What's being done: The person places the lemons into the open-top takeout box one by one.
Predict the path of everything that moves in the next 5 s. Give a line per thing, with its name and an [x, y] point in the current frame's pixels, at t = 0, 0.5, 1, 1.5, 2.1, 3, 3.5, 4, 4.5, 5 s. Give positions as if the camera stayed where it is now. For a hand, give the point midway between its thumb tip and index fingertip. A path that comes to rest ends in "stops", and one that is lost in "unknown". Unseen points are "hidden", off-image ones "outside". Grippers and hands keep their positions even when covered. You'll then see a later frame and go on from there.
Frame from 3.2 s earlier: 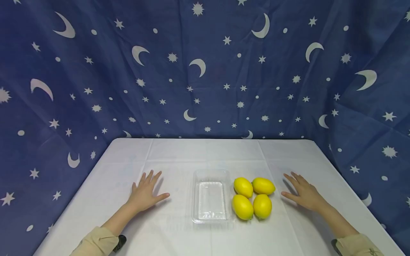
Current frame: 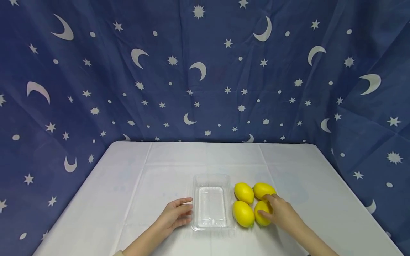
yellow lemon: [263, 213] [264, 213] [266, 208] [262, 199] [244, 189] [211, 186] [205, 190] stops
right hand: [261, 206] [258, 207] [260, 203] [256, 195] [241, 183] [207, 182] [200, 185] [200, 187] [203, 185] [207, 186]

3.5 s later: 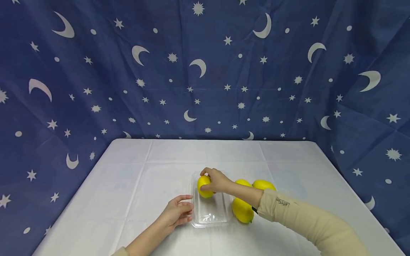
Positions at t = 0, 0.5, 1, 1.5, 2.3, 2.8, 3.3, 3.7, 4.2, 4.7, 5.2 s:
right hand: [200, 183] [200, 184] [203, 183] [207, 183] [215, 187] [226, 191] [240, 201] [240, 205] [235, 210] [235, 207] [239, 198]

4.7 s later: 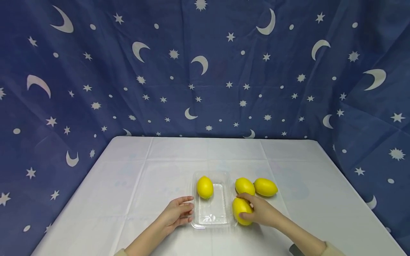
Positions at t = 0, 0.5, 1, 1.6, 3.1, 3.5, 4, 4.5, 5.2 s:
yellow lemon: [243, 211] [245, 203] [239, 193] [227, 184] [221, 188] stops
right hand: [237, 207] [241, 197] [235, 186] [222, 178] [218, 180] [232, 175] [238, 180] [232, 189] [237, 190]

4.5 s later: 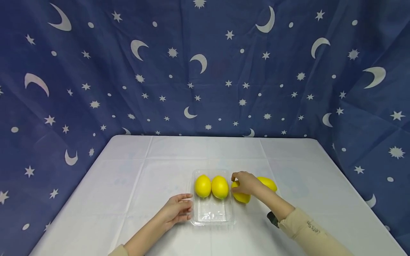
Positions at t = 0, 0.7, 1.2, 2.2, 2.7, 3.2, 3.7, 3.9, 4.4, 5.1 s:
yellow lemon: [241, 192] [243, 193] [242, 188] [213, 198] [207, 207] stops
right hand: [231, 188] [236, 189] [235, 182] [206, 191] [200, 200] [200, 204] [206, 200] [211, 194] [236, 174] [259, 172]

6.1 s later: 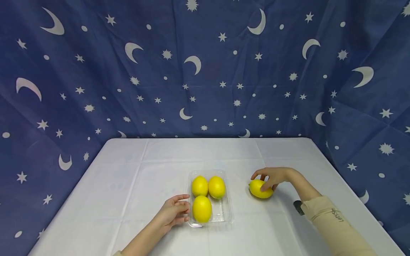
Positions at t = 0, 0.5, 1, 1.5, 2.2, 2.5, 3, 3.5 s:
yellow lemon: [261, 188] [260, 191] [259, 191] [255, 191] [248, 191] [242, 191] [233, 192] [222, 200]
right hand: [255, 186] [255, 188] [252, 188] [249, 187] [242, 186] [237, 185] [228, 186] [217, 194]

